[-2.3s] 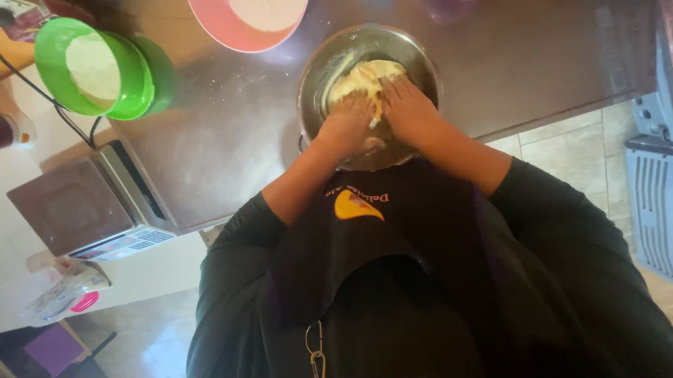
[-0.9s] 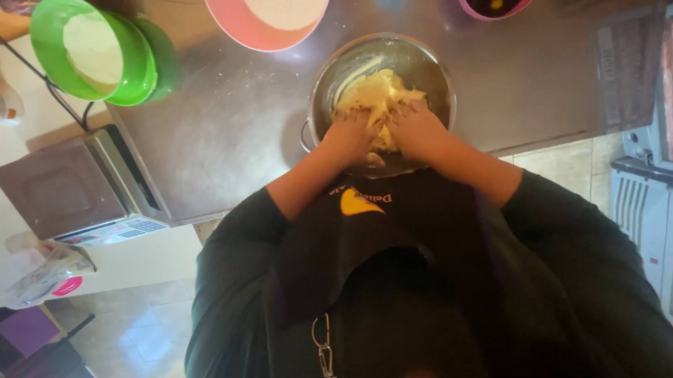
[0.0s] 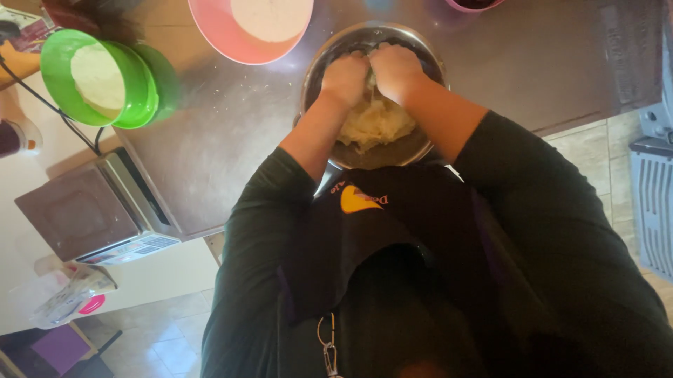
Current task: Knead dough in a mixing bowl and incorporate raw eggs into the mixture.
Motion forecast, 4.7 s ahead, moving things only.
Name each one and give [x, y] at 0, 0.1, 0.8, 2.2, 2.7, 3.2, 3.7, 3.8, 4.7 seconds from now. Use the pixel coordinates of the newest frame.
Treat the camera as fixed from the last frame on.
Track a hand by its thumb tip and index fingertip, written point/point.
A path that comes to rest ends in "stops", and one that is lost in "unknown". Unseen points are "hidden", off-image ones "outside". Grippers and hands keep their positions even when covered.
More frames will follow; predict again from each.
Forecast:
yellow dough: [373, 118] [374, 116] [371, 122] [364, 91] [377, 97] [368, 102] [370, 99] [373, 95] [392, 111]
small pink bowl of eggs: [475, 2] [475, 2] [475, 2] [475, 2] [475, 2] outside [421, 10] [414, 16] [398, 54]
left hand: [363, 88]/[364, 70] [355, 71]/[360, 78] [356, 98]/[359, 93] [359, 137]/[351, 87] [363, 147]/[365, 94] [344, 133]/[357, 109] [358, 141]/[358, 114] [361, 140]/[362, 107] [391, 126]/[373, 97]
right hand: [389, 77]/[377, 69] [388, 68]/[378, 68] [400, 95]/[383, 96] [371, 126]/[375, 63] [456, 26]/outside [488, 5]/outside [466, 21]/[459, 21] [462, 25]/[454, 18] [448, 38]/[445, 15]

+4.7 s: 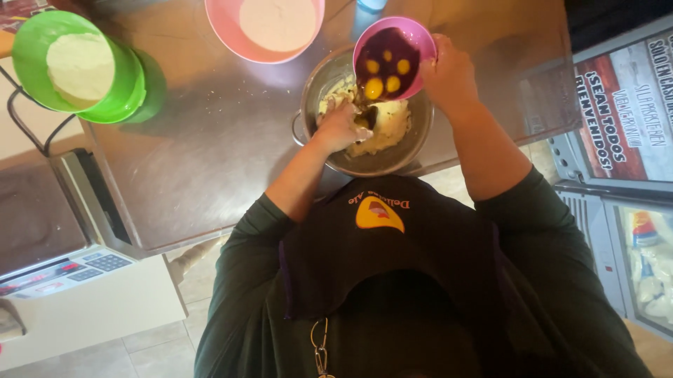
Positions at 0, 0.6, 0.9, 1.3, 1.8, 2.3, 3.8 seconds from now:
yellow dough: [373, 122] [375, 111] [376, 113] [376, 110] [353, 130] [331, 124] [371, 120]
small pink bowl of eggs: [394, 59] [425, 34] [462, 22] [478, 18] [466, 27] [475, 21] [475, 21]
left hand: [372, 135]/[356, 108] [364, 140]/[358, 109] [365, 146]/[361, 118] [347, 117]/[359, 77] [348, 118]/[356, 102] [338, 95]/[344, 88] [344, 124]/[371, 83]
right hand: [431, 59]/[428, 41] [440, 65]/[434, 62] [466, 52]/[464, 50] [483, 40]/[482, 37] [448, 49]/[439, 61] [429, 48]/[425, 58] [396, 97]/[389, 63]

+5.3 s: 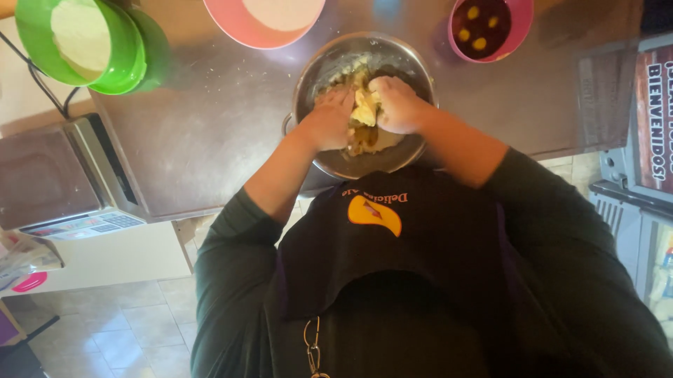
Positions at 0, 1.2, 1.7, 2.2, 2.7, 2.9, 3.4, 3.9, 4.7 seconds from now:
steel mixing bowl: [364, 106] [366, 100] [366, 103] [367, 102] [369, 98] [372, 102] [372, 101] [378, 95] [381, 97]
left hand: [357, 139]/[353, 91] [357, 108]/[367, 72] [353, 98]/[360, 87] [362, 142]/[366, 90] [362, 99]/[363, 84] [362, 96]/[361, 90] [331, 111]/[342, 77] [350, 113]/[355, 84] [351, 99]/[351, 85]
right hand: [381, 115]/[371, 87] [386, 108]/[378, 94] [383, 101]/[381, 103] [374, 146]/[372, 85] [385, 95]/[378, 94] [375, 95]/[378, 99] [410, 130]/[378, 86] [382, 108]/[378, 95] [370, 97]/[374, 84]

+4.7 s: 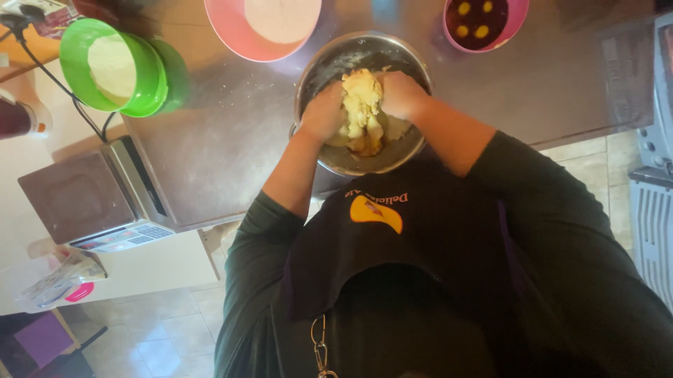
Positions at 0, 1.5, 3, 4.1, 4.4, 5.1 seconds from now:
left hand: [346, 106]/[344, 92] [362, 145]/[365, 93] [328, 108]/[324, 103] [339, 93]/[321, 75] [366, 134]/[367, 77] [361, 123]/[368, 73]
right hand: [363, 102]/[367, 89] [391, 130]/[367, 78] [390, 105]/[397, 100] [359, 91]/[376, 68] [366, 139]/[372, 90] [382, 113]/[367, 65]

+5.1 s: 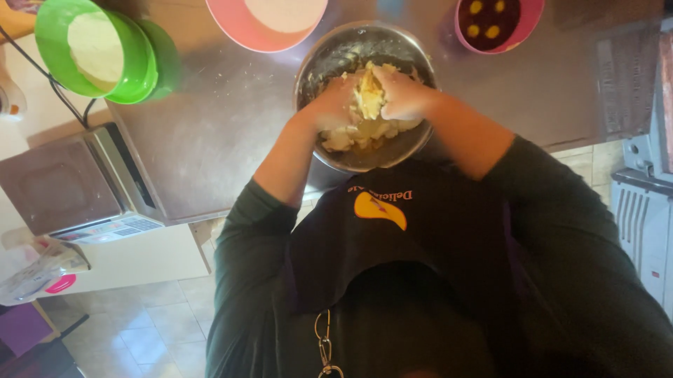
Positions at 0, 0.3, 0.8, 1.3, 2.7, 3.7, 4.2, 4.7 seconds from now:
yellow dough: [368, 105] [361, 108] [369, 107] [371, 106] [369, 103] [368, 92] [365, 95] [371, 96]
left hand: [367, 124]/[376, 73] [352, 158]/[359, 141] [355, 136]/[364, 114] [355, 109]/[366, 73] [349, 138]/[351, 72] [357, 107]/[353, 104] [333, 120]/[333, 97] [365, 137]/[357, 131]
right hand: [387, 114]/[374, 64] [382, 141]/[377, 120] [384, 126]/[386, 118] [374, 116]/[372, 80] [383, 131]/[386, 74] [392, 101]/[393, 108] [408, 108]/[396, 85] [381, 144]/[389, 106]

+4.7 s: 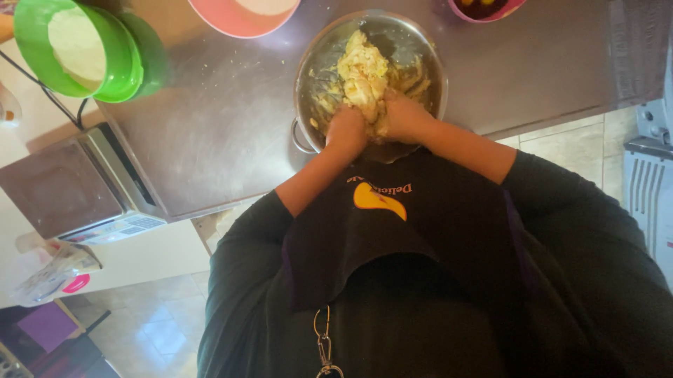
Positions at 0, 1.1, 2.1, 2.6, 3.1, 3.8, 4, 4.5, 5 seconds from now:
left hand: [362, 127]/[354, 121] [373, 78]/[348, 38] [359, 85]/[355, 72] [349, 113]/[352, 79] [341, 39]/[358, 53] [356, 107]/[360, 82] [346, 87]/[355, 60] [345, 112]/[342, 65] [360, 109]/[341, 101]
right hand: [376, 133]/[382, 94] [360, 17]/[356, 49] [366, 73]/[376, 80] [391, 100]/[373, 68] [359, 33]/[366, 44] [384, 104]/[374, 93] [382, 69]/[377, 82] [392, 78]/[376, 74] [386, 93]/[373, 76]

